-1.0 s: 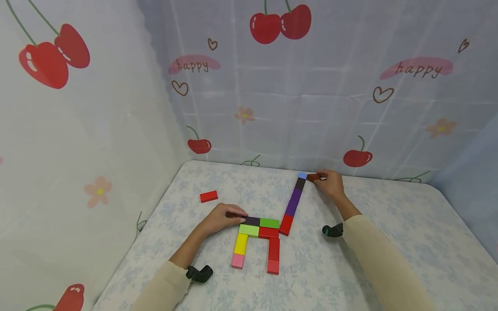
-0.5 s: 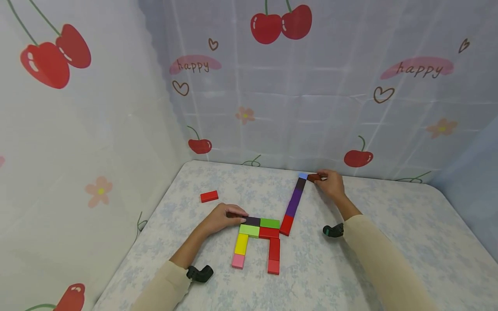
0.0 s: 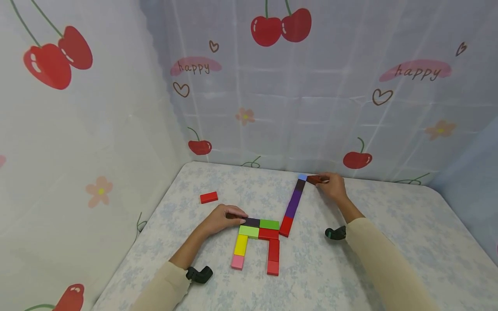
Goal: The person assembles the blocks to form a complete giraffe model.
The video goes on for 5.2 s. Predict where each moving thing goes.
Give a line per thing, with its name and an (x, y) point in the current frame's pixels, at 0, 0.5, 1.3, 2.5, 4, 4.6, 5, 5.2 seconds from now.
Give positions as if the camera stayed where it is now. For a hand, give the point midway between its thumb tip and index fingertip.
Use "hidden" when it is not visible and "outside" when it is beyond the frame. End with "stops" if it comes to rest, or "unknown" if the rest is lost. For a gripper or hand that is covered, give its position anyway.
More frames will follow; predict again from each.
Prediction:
left hand: (249, 219) (249, 219) (248, 219) (249, 221) (233, 204) (214, 194) (212, 197) (211, 199)
right hand: (320, 180) (322, 182) (325, 195) (290, 230) stops

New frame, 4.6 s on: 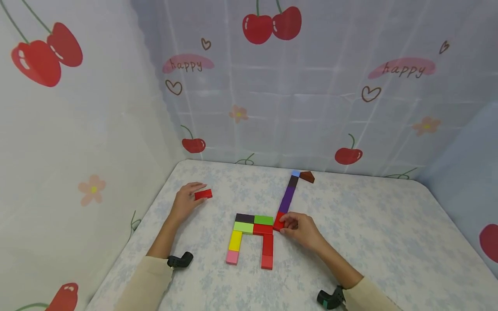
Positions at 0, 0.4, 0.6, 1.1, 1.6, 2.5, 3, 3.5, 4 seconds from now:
red rectangular block: (203, 194) (203, 195) (203, 196) (216, 208) (220, 214) (225, 217) stops
left hand: (208, 192) (207, 195) (205, 196) (217, 209) (223, 216) (229, 219) stops

